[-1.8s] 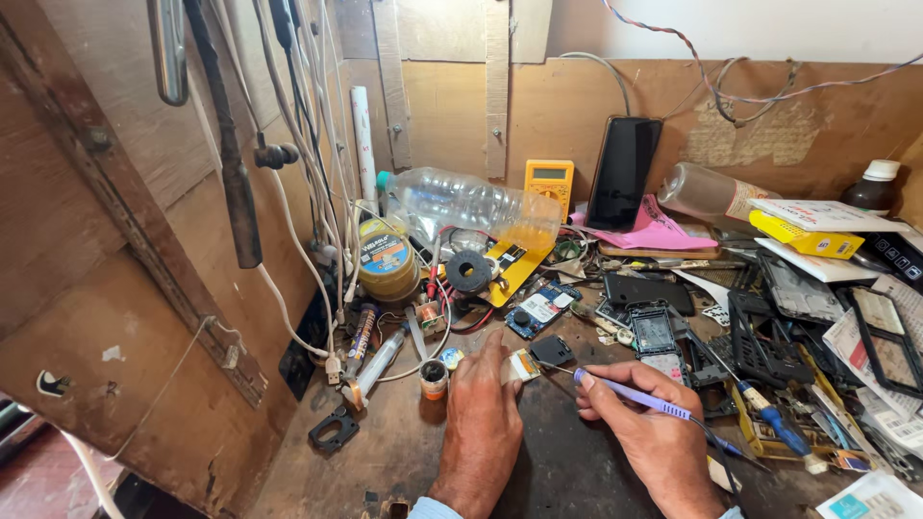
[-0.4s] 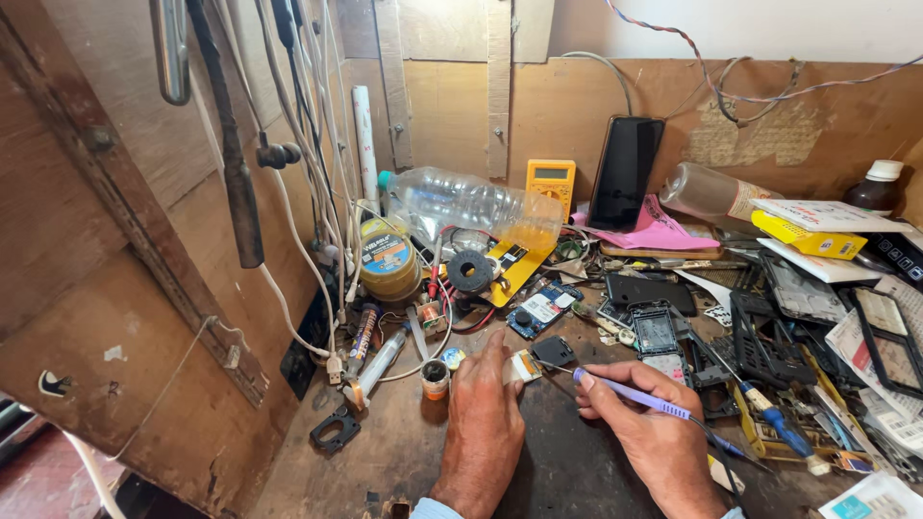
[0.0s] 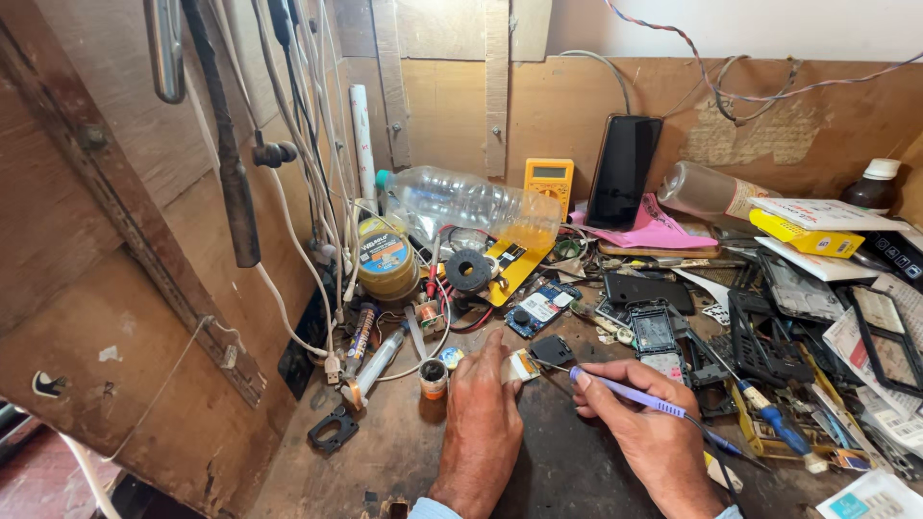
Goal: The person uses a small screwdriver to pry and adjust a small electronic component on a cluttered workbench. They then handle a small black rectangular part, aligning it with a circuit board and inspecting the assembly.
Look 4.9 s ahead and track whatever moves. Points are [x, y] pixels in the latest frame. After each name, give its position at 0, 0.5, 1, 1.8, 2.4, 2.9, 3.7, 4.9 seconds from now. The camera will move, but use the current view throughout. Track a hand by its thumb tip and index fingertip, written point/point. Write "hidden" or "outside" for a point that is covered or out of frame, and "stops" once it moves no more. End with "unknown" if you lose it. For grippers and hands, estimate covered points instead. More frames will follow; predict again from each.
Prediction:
purple-handled screwdriver-like soldering tool: [625, 392] [636, 405] [648, 424] [674, 446] [671, 444] [667, 453] [699, 485] [726, 497]
small phone display with white and orange flex connector: [522, 366] [530, 378] [539, 396] [558, 415] [553, 412] [551, 420] [571, 447] [563, 462]
left hand: [514, 382]/[495, 331] [520, 394]/[500, 339] [529, 412]/[510, 357] [547, 433]/[526, 371] [544, 429]/[523, 368] [538, 439]/[517, 376] [560, 468]/[538, 399] [557, 483]/[529, 401]
right hand: [586, 378]/[581, 372] [597, 391]/[590, 385] [609, 410]/[602, 400] [631, 431]/[622, 417] [628, 428]/[619, 416] [624, 437]/[615, 424] [650, 467]/[639, 451] [672, 478]/[660, 442]

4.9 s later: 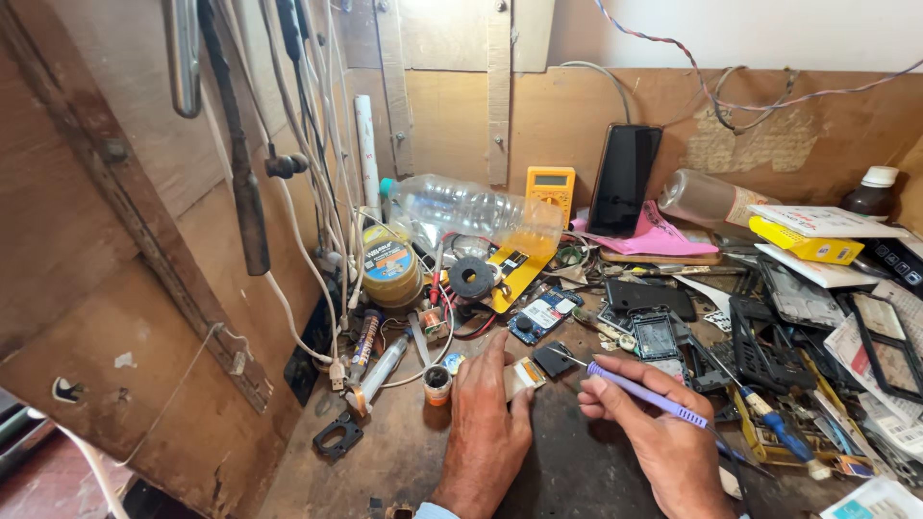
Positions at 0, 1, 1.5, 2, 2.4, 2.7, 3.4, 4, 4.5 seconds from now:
purple-handled screwdriver-like soldering tool: [642, 394] [645, 398] [653, 430] [653, 443] [648, 445] [648, 449] [652, 458] [671, 474] [682, 480]
small phone display with white and orange flex connector: [525, 376] [538, 371] [544, 401] [543, 414] [540, 416] [537, 419] [536, 427] [549, 439] [556, 445]
left hand: [521, 393]/[499, 333] [532, 390]/[515, 329] [542, 422]/[522, 359] [541, 433]/[522, 369] [538, 435]/[520, 371] [534, 438]/[516, 374] [535, 446]/[515, 380] [547, 459]/[526, 391] [555, 465]/[534, 397]
right hand: [603, 383]/[598, 361] [601, 384]/[596, 376] [609, 414]/[604, 403] [608, 426]/[602, 414] [604, 428]/[599, 417] [604, 434]/[598, 421] [607, 447]/[603, 435] [622, 456]/[616, 441] [631, 461]/[624, 447]

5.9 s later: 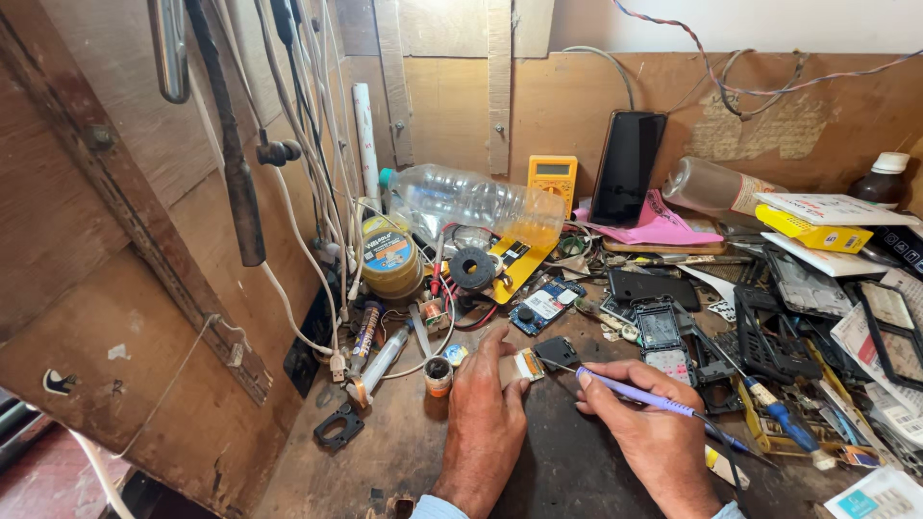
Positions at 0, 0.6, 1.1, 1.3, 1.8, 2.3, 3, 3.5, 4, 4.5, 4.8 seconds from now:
purple-handled screwdriver-like soldering tool: [632, 392] [640, 400] [646, 410] [650, 410] [641, 411] [639, 408] [635, 411] [637, 412] [643, 414] stops
small phone display with white and orange flex connector: [524, 366] [529, 373] [535, 382] [536, 382] [530, 384] [530, 380] [526, 385] [527, 386] [533, 386] stops
left hand: [521, 385]/[503, 326] [528, 391]/[508, 330] [534, 400]/[514, 340] [536, 403]/[515, 340] [529, 401]/[508, 341] [528, 398]/[509, 340] [526, 403]/[505, 342] [527, 403]/[508, 343] [531, 405]/[511, 345] [534, 412]/[513, 350] [535, 411]/[516, 351]
right hand: [588, 379]/[584, 370] [596, 387]/[591, 378] [602, 396]/[597, 387] [604, 398]/[599, 388] [596, 397]/[592, 387] [595, 397]/[590, 385] [592, 398]/[588, 386] [592, 400]/[588, 387] [598, 402]/[594, 389] stops

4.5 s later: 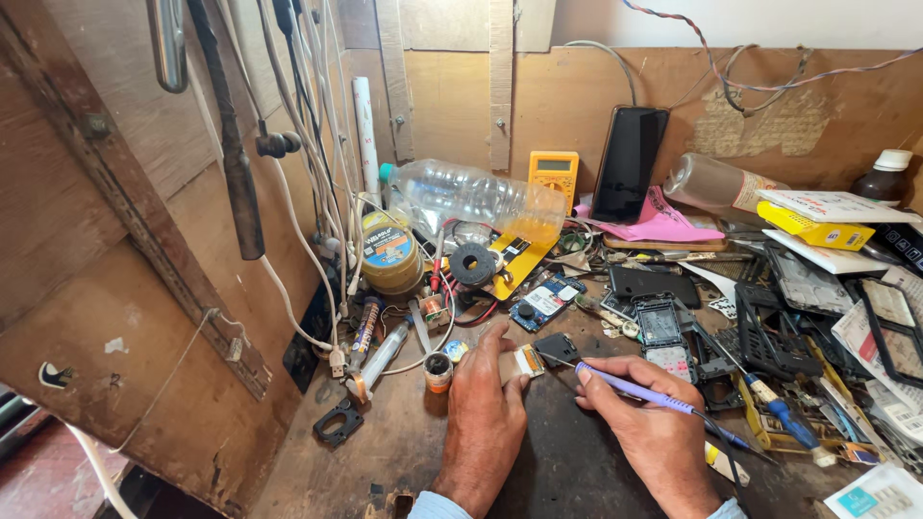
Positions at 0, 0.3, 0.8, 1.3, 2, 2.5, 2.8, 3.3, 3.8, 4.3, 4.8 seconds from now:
purple-handled screwdriver-like soldering tool: [632, 388] [630, 386] [631, 387] [638, 392] [635, 389] [634, 395] [639, 398] [640, 404] [640, 414] [644, 412] [650, 410]
small phone display with white and orange flex connector: [524, 363] [524, 362] [526, 363] [527, 366] [528, 362] [524, 366] [526, 369] [530, 376] stops
left hand: [522, 380]/[502, 321] [523, 380]/[505, 322] [523, 382]/[505, 322] [527, 384]/[506, 324] [526, 380]/[506, 322] [523, 383]/[503, 324] [523, 386]/[505, 327] [528, 391]/[507, 334] stops
right hand: [586, 376]/[582, 364] [587, 376]/[583, 365] [587, 375]/[583, 364] [593, 380]/[589, 368] [591, 377]/[586, 366] [591, 385]/[587, 373] [591, 385]/[589, 375] [595, 390]/[590, 379] [597, 402]/[592, 389] [600, 401]/[595, 388] [602, 398]/[600, 387]

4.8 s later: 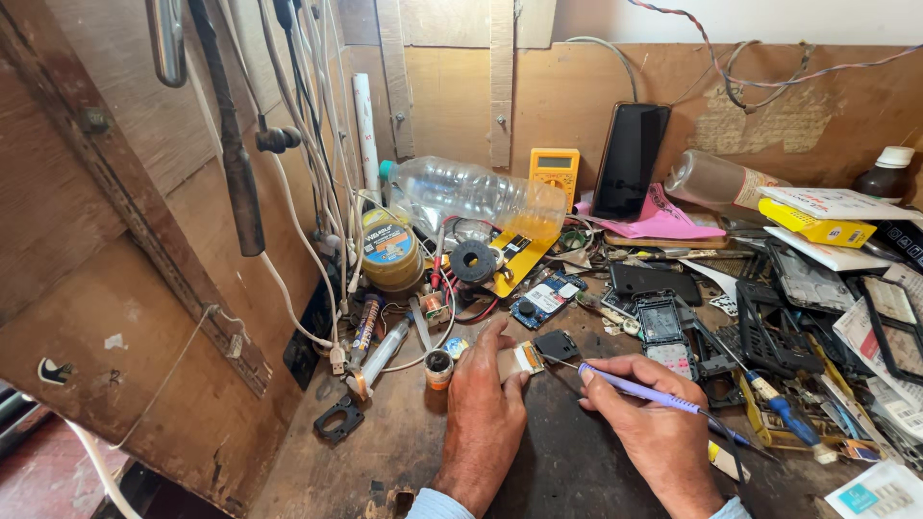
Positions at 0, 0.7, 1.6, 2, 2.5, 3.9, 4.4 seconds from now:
purple-handled screwdriver-like soldering tool: [635, 388] [626, 383] [629, 384] [632, 387] [642, 394] [649, 397] [651, 401]
right hand: [589, 377]/[587, 367] [579, 373]/[579, 365] [581, 372]/[580, 367] [584, 376]/[584, 371] [591, 382]/[591, 374] [599, 386]/[599, 381] [601, 389]/[601, 383]

